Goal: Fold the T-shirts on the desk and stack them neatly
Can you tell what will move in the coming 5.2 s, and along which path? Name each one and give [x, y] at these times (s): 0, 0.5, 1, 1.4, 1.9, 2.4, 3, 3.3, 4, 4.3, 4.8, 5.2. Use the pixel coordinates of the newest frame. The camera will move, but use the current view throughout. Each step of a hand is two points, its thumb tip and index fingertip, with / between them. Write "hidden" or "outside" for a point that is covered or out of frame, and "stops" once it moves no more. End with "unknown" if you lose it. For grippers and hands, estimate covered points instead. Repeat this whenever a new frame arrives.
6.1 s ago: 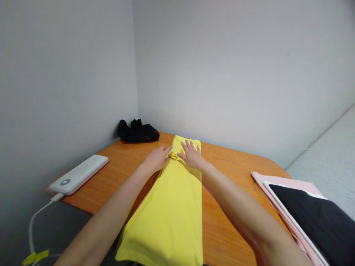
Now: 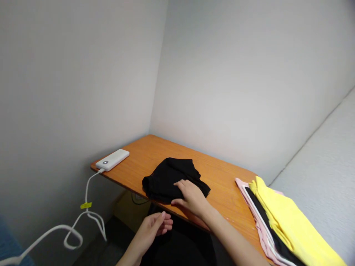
black T-shirt with heart print: [172, 179] [195, 210] [221, 194] [189, 183] [191, 181] [184, 184] [174, 173] [167, 180] [168, 183] [171, 185] stops
left hand: [166, 211]/[171, 217] [154, 213]/[151, 197] [141, 128]/[127, 113] [177, 150]/[175, 143] [179, 180]/[178, 168] [218, 222]/[219, 226] [174, 177]/[172, 179] [149, 184]/[150, 184] [149, 172]/[147, 177] [154, 154]/[147, 164] unknown

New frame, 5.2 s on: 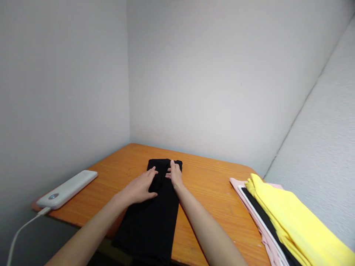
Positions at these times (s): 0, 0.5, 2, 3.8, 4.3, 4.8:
yellow T-shirt: [297, 220] [297, 220] [297, 220] [297, 220] [238, 159] [196, 115]
black T-shirt with heart print: [154, 208] [155, 209] [170, 211] [310, 239] [241, 160] [187, 97]
plain black T-shirt: [267, 225] [267, 225] [267, 225] [267, 225] [222, 163] [194, 125]
white T-shirt: [259, 222] [259, 222] [259, 222] [259, 222] [228, 168] [210, 137]
pink T-shirt: [255, 222] [255, 222] [255, 222] [255, 222] [231, 181] [205, 138]
left hand: [156, 192]/[159, 174] [140, 191]/[155, 183] [155, 197]/[146, 206] unknown
right hand: [171, 163]/[169, 165] [164, 176]/[168, 165] [187, 206]/[200, 213] outside unknown

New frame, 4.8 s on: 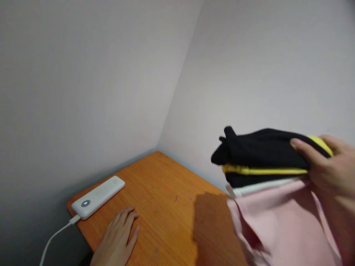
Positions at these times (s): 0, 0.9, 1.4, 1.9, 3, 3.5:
yellow T-shirt: [266, 171] [156, 155] stops
black T-shirt with heart print: [263, 148] [146, 157] stops
plain black T-shirt: [255, 180] [162, 149] stops
white T-shirt: [261, 188] [171, 158] stops
pink T-shirt: [286, 225] [165, 176] [200, 178] outside outside outside
left hand: [136, 228]/[137, 217] [134, 228]/[136, 216] [136, 226]/[137, 218] [162, 227]/[158, 216] [233, 239]/[227, 237] outside
right hand: [289, 142]/[303, 156] [179, 158]/[180, 151] [236, 163]/[233, 154] outside outside outside

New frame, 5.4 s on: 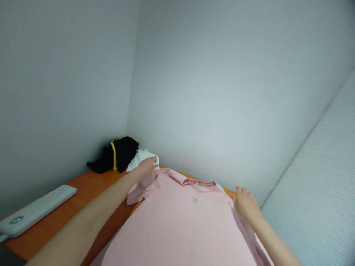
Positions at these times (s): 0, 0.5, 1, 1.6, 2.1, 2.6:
white T-shirt: [141, 158] [148, 159] [124, 139] [121, 145] stops
pink T-shirt: [186, 229] [175, 247] stops
left hand: [158, 164]/[155, 162] [148, 154]/[145, 150] [126, 143]/[124, 137] [155, 197]/[157, 188] [157, 201]/[159, 189] [157, 249]/[160, 222]

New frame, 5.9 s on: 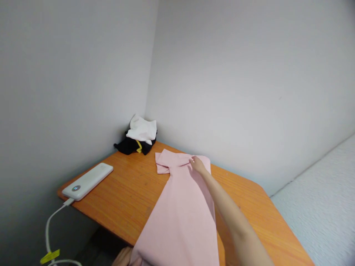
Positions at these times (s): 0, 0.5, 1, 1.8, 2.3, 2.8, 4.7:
pink T-shirt: [183, 211] [194, 207] [194, 196] [197, 195] [201, 195] [198, 199] outside
right hand: [188, 160]/[190, 158] [195, 174]/[199, 167] [195, 173]/[199, 167] [183, 181]/[184, 170] [205, 168]/[203, 164] [199, 175]/[196, 169] outside

